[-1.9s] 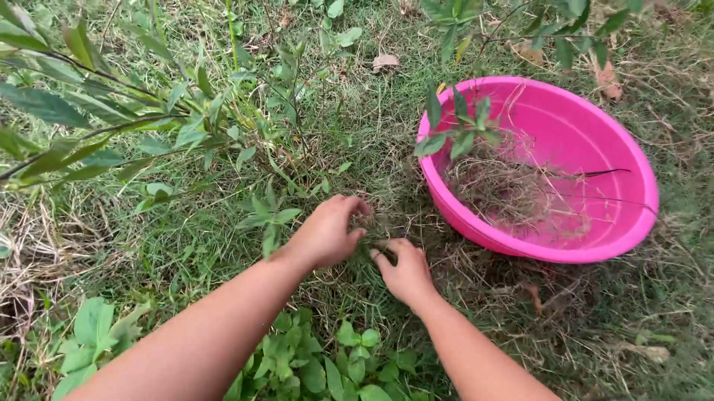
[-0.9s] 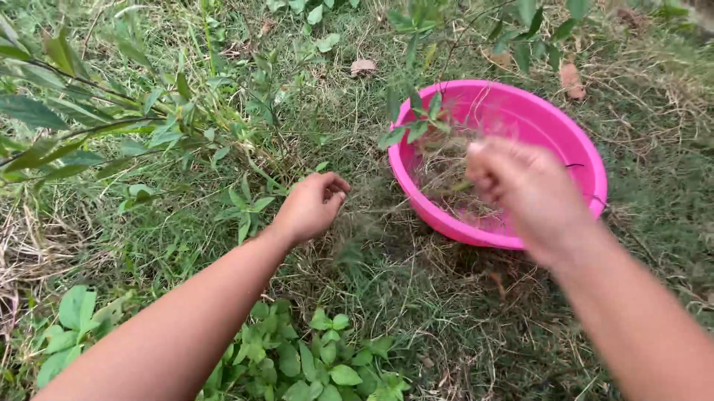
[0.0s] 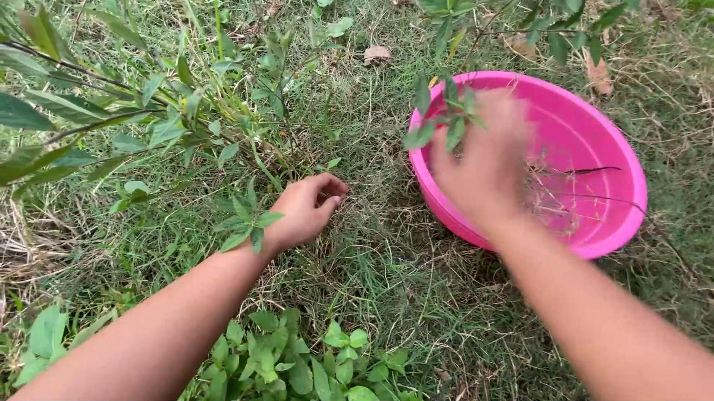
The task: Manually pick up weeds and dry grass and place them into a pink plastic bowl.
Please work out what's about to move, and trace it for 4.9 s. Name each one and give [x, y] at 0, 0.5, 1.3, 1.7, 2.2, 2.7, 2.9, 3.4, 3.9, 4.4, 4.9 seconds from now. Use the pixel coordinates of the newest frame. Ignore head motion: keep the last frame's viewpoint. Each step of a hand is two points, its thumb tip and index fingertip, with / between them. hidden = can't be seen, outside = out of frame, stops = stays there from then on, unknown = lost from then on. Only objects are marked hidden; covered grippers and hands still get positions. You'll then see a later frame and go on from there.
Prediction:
clump of dry and green grass: hidden [372, 232] [500, 147] [473, 171] [473, 171] hidden hidden hidden hidden hidden hidden
tuft of pulled grass: hidden hidden hidden hidden hidden hidden hidden hidden hidden [340, 260] [345, 276]
left hand: [340, 199]/[345, 191] [333, 220]/[336, 197] [341, 233]/[364, 219] [324, 254]/[326, 246] [320, 274]/[325, 211] [323, 253]/[316, 227] [325, 252]/[319, 226] [323, 254]/[319, 228] [319, 241]/[322, 226] [332, 213]/[335, 210] [346, 264]/[343, 258]
right hand: [439, 147]/[447, 132] [372, 249]/[374, 246] [515, 155]/[507, 172] [510, 153]/[549, 97] [380, 199]/[383, 197] [371, 224]/[370, 213] [368, 234]/[382, 209] [369, 242]/[378, 233] [369, 233]/[375, 217] [336, 273]/[352, 272] [346, 287]/[365, 290]

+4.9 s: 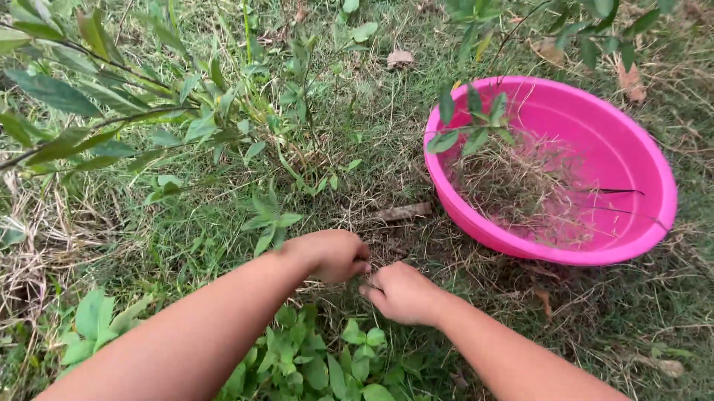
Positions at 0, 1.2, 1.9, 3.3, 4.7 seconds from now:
tuft of pulled grass: [364, 281] [523, 174] hidden hidden hidden
bunch of dry grass stems: hidden hidden [377, 263] [373, 294] [375, 234]
left hand: [366, 269]/[362, 263] [341, 190]/[336, 186] [336, 226]/[346, 218] [363, 293]/[367, 286] [353, 263]/[354, 263]
right hand: [364, 291]/[383, 297] [561, 128]/[557, 105] [390, 277]/[390, 273] [386, 322]/[399, 322] [375, 248]/[360, 254]

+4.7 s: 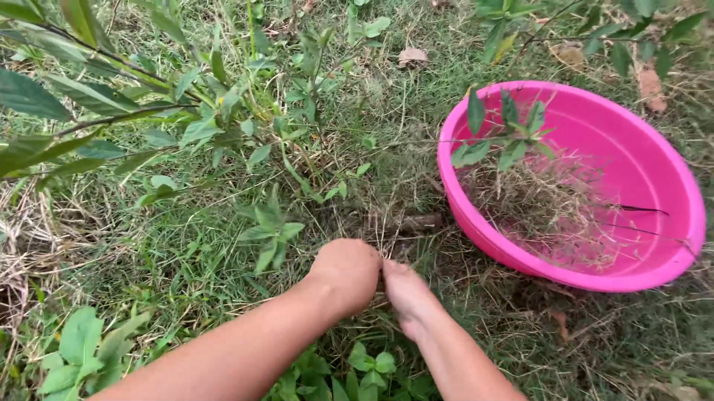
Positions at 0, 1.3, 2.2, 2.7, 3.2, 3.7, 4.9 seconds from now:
bunch of dry grass stems: [383, 245] [586, 208] hidden hidden hidden hidden hidden
wiry grass strands: hidden hidden hidden [394, 246] [418, 305] [513, 146] hidden
left hand: [359, 278]/[360, 276] [549, 219]/[547, 219] [384, 266]/[367, 251] [371, 253]/[378, 238] [390, 346]/[392, 340] [442, 189]/[441, 180] [399, 233]/[398, 228]
right hand: [382, 259]/[365, 265] [536, 244]/[511, 219] [545, 180]/[559, 139] [407, 272]/[405, 271] [408, 360]/[424, 363] [536, 163]/[546, 170] [399, 212]/[396, 213]

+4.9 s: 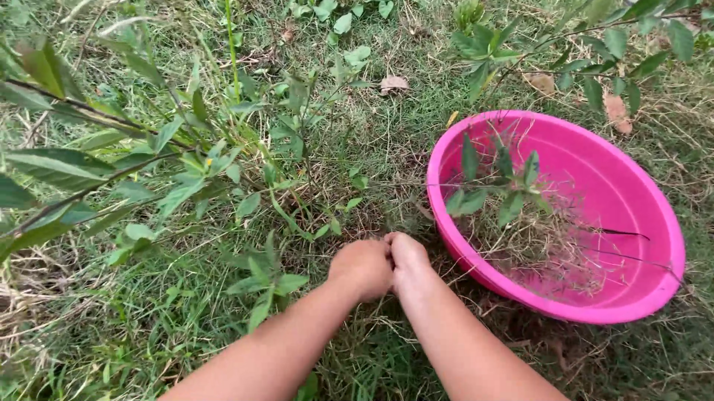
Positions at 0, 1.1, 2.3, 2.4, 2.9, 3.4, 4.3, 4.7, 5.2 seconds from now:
tuft of dry grass: [389, 239] [452, 260] hidden hidden hidden hidden hidden hidden hidden
small wisp of grass: hidden hidden [403, 309] [406, 319] [458, 292] [526, 210] hidden hidden hidden
long grass stalk: hidden hidden hidden hidden hidden hidden [330, 287] [354, 310] [350, 300]
left hand: [387, 264]/[386, 258] [387, 240]/[382, 230] [358, 320]/[349, 293] [368, 304]/[357, 288] [451, 300]/[469, 296] [378, 249]/[371, 247] [320, 288]/[327, 275] [351, 315]/[341, 311] [334, 253]/[332, 251]
right hand: [385, 236]/[382, 238] [488, 267]/[473, 233] [419, 317]/[426, 306] [418, 326]/[430, 329] [451, 279]/[446, 293] [512, 220]/[534, 176] [330, 293]/[330, 308] [352, 323]/[338, 331] [378, 365]/[394, 372]

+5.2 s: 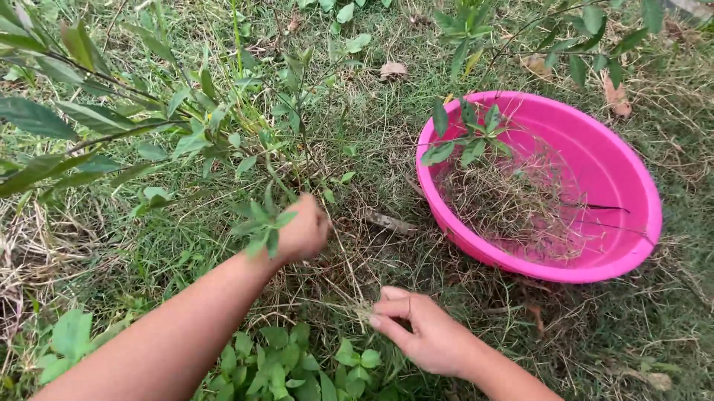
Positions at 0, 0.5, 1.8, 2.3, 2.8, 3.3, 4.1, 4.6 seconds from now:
long grass stalk: [348, 267] [370, 225] [427, 123] [419, 86] [477, 109] hidden hidden hidden
thin dry grass strands: hidden hidden hidden [355, 277] [528, 161] [559, 94] hidden hidden
tuft of green and dry grass: hidden hidden hidden hidden hidden hidden [342, 262] [370, 304]
left hand: [334, 227]/[334, 227] [365, 228]/[374, 229] [409, 144]/[425, 148] [395, 134]/[411, 136] [433, 139]/[447, 148] [383, 197]/[387, 192] [340, 247]/[336, 226] [381, 299]/[391, 269]
right hand: [372, 320]/[387, 328] [383, 266]/[374, 265] [389, 229]/[370, 233] [373, 252]/[372, 279] [532, 179]/[527, 188] [579, 132]/[582, 134] [350, 271]/[356, 247] [393, 309]/[402, 315]

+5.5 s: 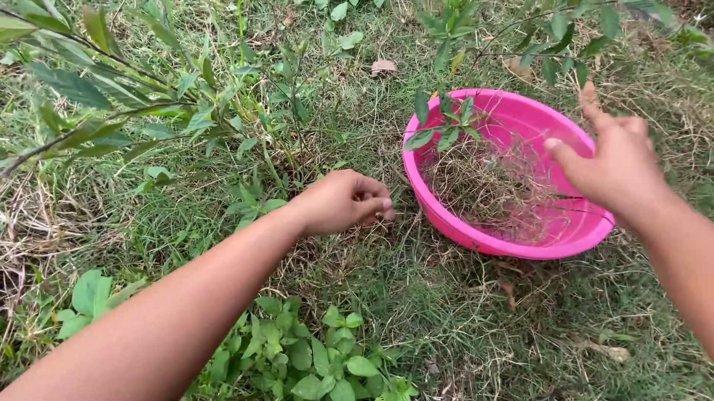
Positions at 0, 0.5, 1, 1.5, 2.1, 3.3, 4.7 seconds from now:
pinch of dry grass: hidden [340, 260] [476, 158] hidden hidden hidden hidden
handful of grass blades: hidden hidden hidden hidden hidden [293, 197] [492, 150]
left hand: [389, 205]/[388, 217] [378, 185]/[376, 194] [380, 188]/[379, 195] [387, 168]/[387, 174] [341, 206]/[350, 200] [303, 229]/[307, 224] [481, 148]/[490, 153]
right hand: [557, 141]/[579, 112] [348, 241]/[338, 249] [479, 174]/[470, 195] [466, 205]/[462, 194] [321, 242]/[330, 246] [401, 203]/[396, 174] [608, 102]/[595, 121]

